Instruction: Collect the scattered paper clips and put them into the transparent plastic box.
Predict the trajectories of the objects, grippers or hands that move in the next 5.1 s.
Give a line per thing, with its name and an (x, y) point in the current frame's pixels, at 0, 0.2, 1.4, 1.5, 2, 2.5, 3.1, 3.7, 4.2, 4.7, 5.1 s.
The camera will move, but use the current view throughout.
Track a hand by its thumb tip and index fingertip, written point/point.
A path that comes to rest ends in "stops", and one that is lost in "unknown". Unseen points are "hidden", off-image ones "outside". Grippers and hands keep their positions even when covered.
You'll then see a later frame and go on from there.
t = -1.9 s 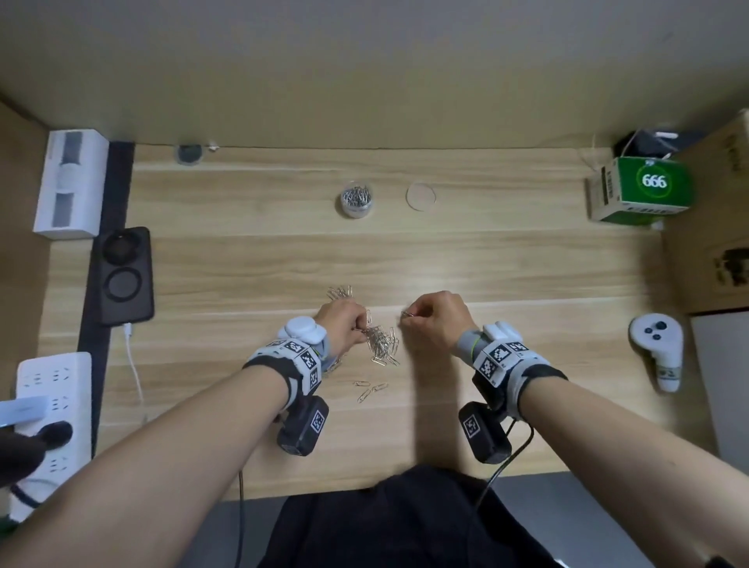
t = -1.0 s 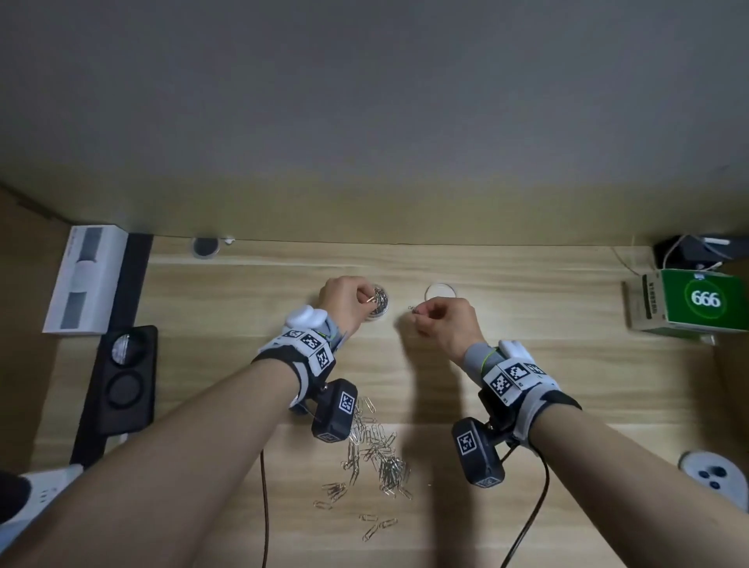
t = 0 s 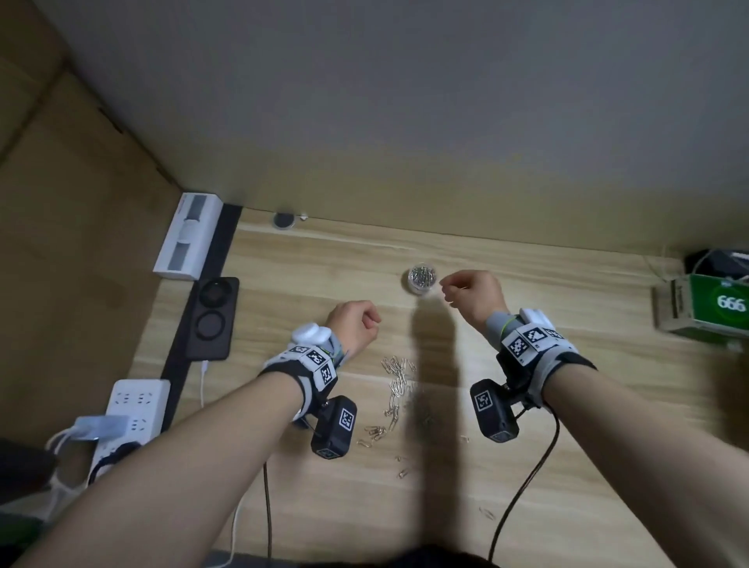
small bunch of paper clips: hidden hidden hidden hidden (416, 412) (425, 398) (454, 310) (425, 267) hidden hidden hidden
left hand: (371, 331)/(379, 326) (391, 392)/(399, 388) (397, 448)/(394, 442) (393, 454)/(385, 428) (384, 431)/(383, 426) (399, 396)/(395, 401) (429, 277)/(426, 280) (377, 302)/(381, 295) (398, 395)/(404, 364) (397, 410)/(404, 409) (399, 471)/(379, 450)
right hand: (447, 293)/(439, 294) (470, 346)/(465, 350) (433, 429)/(439, 429) (427, 431)/(443, 416) (416, 425)/(416, 410) (431, 408)/(436, 405) (456, 321)/(464, 320) (425, 270)/(426, 265) (462, 338)/(456, 341) (439, 418)/(434, 417) (441, 414)/(429, 411)

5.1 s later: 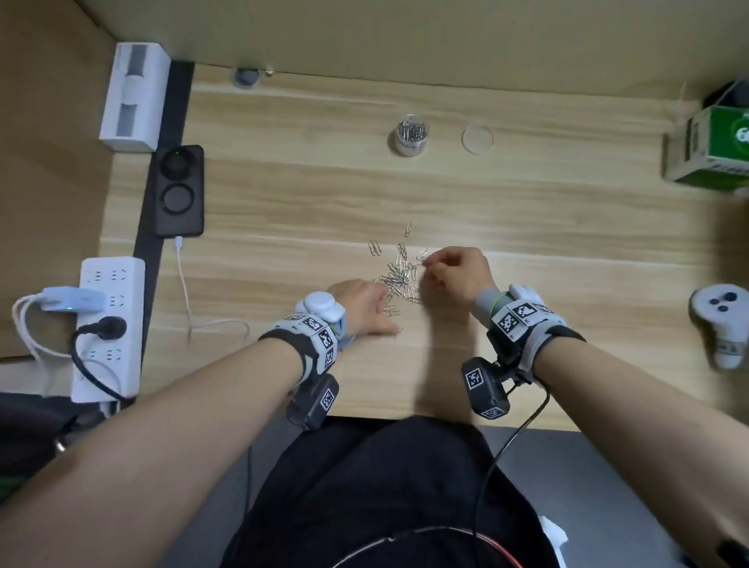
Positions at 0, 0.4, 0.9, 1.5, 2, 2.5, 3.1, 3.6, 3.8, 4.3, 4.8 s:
small bunch of paper clips: hidden hidden hidden hidden hidden (390, 274) (441, 264) (449, 233) (446, 221) (444, 231) (443, 239)
left hand: (395, 328)/(373, 311) (414, 288)/(392, 282) (357, 303)/(349, 301) (349, 262)/(364, 248) (388, 280)/(399, 260) (348, 281)/(357, 262) (397, 279)/(396, 262) (399, 260)/(388, 255) (396, 252)/(388, 247) (400, 254)/(395, 250) (404, 253)/(400, 237)
right hand: (437, 273)/(424, 270) (464, 296)/(453, 291) (421, 256)/(414, 258) (419, 258)/(397, 244) (414, 296)/(432, 255) (390, 284)/(392, 271) (444, 271)/(446, 269) (456, 241)/(456, 238) (452, 231)/(451, 226) (453, 239)/(451, 235) (453, 246)/(452, 243)

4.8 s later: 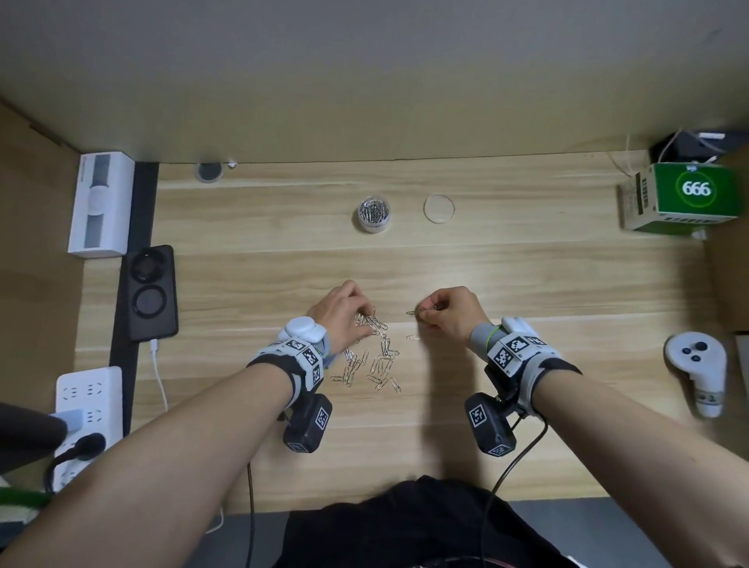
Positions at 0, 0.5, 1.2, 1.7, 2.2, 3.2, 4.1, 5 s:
small bunch of paper clips: (413, 313) (407, 314) (411, 262) (408, 225) (388, 211) hidden hidden hidden
small bunch of paper clips: (372, 322) (381, 321) (368, 250) (377, 204) hidden hidden hidden hidden
left hand: (375, 333)/(370, 316) (375, 323)/(372, 316) (367, 252)/(367, 253) (378, 199)/(378, 202) (354, 184)/(363, 194) (365, 298)/(359, 281) (353, 353)/(357, 347) (372, 369)/(374, 339)
right hand: (424, 318)/(422, 317) (419, 320)/(416, 317) (412, 273)/(414, 269) (415, 234)/(415, 230) (396, 220)/(393, 215) (409, 262)/(411, 263) (394, 307)/(388, 307) (423, 355)/(424, 330)

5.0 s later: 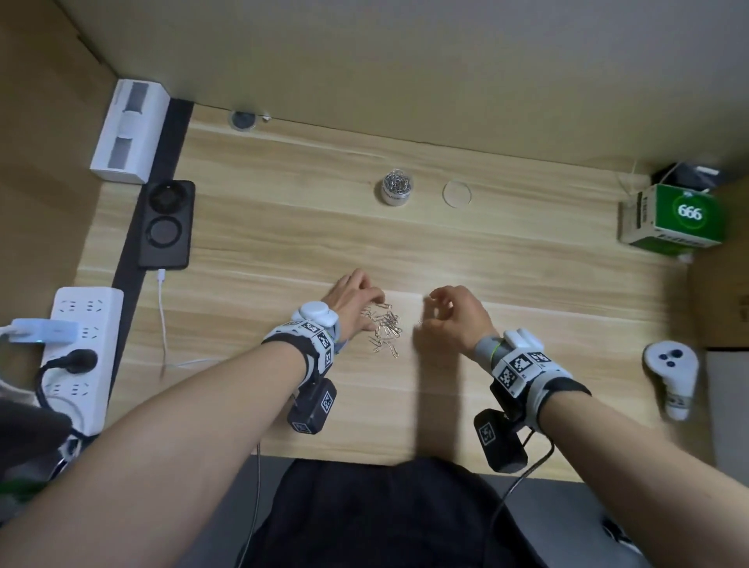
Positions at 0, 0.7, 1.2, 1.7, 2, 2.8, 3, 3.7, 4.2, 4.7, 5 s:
pile of silver paper clips: (383, 326) (366, 325) (385, 322) stops
small bunch of paper clips: hidden hidden (369, 318) (382, 314) (382, 300) (402, 174) (403, 177) hidden hidden hidden hidden
left hand: (376, 331)/(382, 303) (347, 341)/(345, 305) (369, 328)/(369, 313) (372, 319)/(371, 320) (374, 304)/(375, 308) (399, 177)/(402, 176) (401, 183)/(403, 179) (359, 209)/(363, 209) (345, 263)/(351, 257) (351, 291)/(363, 291) (355, 296)/(359, 292)
right hand: (427, 324)/(430, 302) (378, 345)/(382, 314) (403, 327)/(400, 323) (416, 321)/(415, 315) (416, 302)/(416, 297) (433, 219)/(433, 209) (429, 211)/(429, 202) (413, 181)/(414, 175) (417, 242)/(413, 233) (403, 300)/(394, 298) (412, 310)/(406, 307)

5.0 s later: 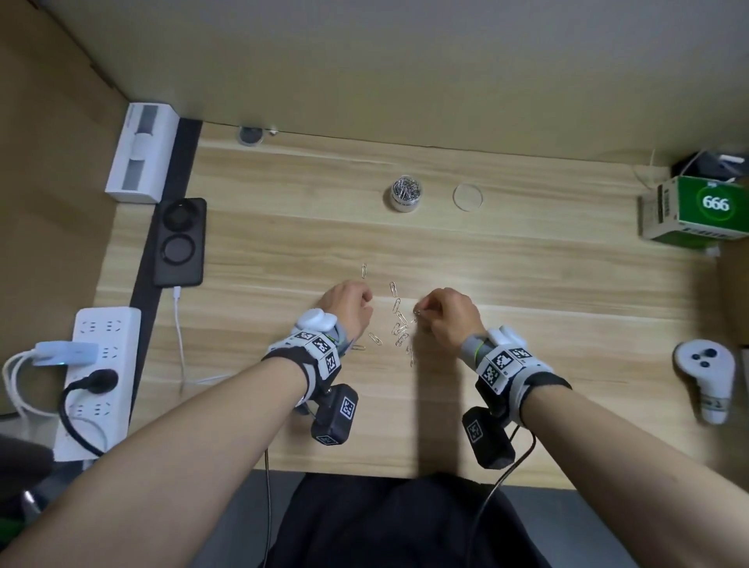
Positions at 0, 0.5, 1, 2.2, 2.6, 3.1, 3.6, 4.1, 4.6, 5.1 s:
small bunch of paper clips: (417, 314) (427, 321) (425, 288) (419, 184) hidden hidden hidden hidden hidden hidden
small bunch of paper clips: hidden hidden hidden hidden hidden hidden hidden (394, 339) (422, 343) (424, 339)
left hand: (368, 306)/(373, 301) (368, 277)/(368, 282) (368, 269)/(378, 277) (362, 214)/(365, 205) (395, 300)/(402, 274) (377, 348)/(393, 324) (349, 352)/(356, 331) (372, 348)/(372, 347) (397, 341)/(391, 328) (396, 337)/(391, 337)
right hand: (427, 318)/(421, 315) (436, 325)/(434, 321) (431, 293)/(428, 287) (430, 178)/(422, 174) (444, 249)/(438, 248) (423, 323)/(430, 311) (387, 346)/(395, 339) (401, 346)/(403, 341) (429, 351)/(427, 338) (432, 346)/(432, 337)

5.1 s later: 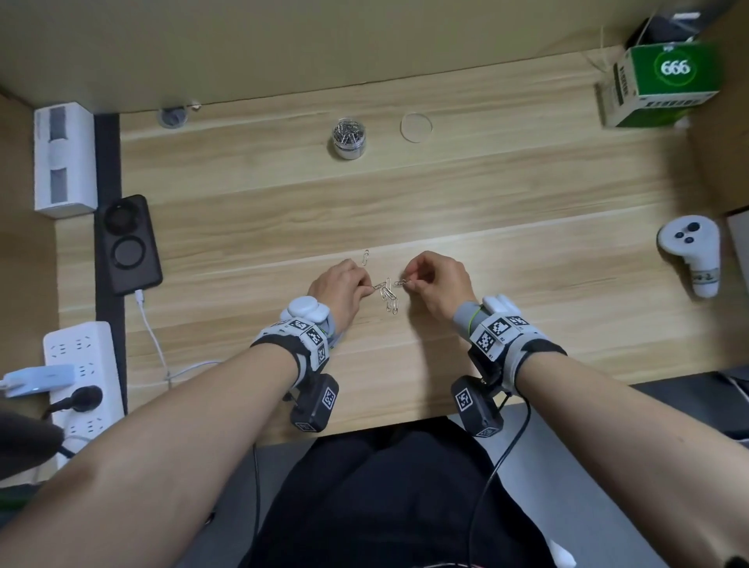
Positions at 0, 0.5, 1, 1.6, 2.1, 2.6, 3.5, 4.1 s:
small bunch of paper clips: (399, 283) (392, 274) (382, 270) (390, 233) (388, 131) (351, 120) hidden hidden
left hand: (371, 288)/(367, 290) (364, 295)/(366, 293) (354, 301)/(358, 301) (353, 269)/(357, 269) (350, 120)/(354, 118) (338, 135)/(339, 129) (341, 236)/(352, 231) (371, 257)/(364, 249)
right hand: (410, 289)/(406, 279) (400, 281)/(400, 270) (392, 276)/(392, 266) (398, 243)/(398, 234) (396, 142)/(397, 131) (364, 127)/(357, 117) (383, 190)/(377, 188) (400, 282)/(401, 277)

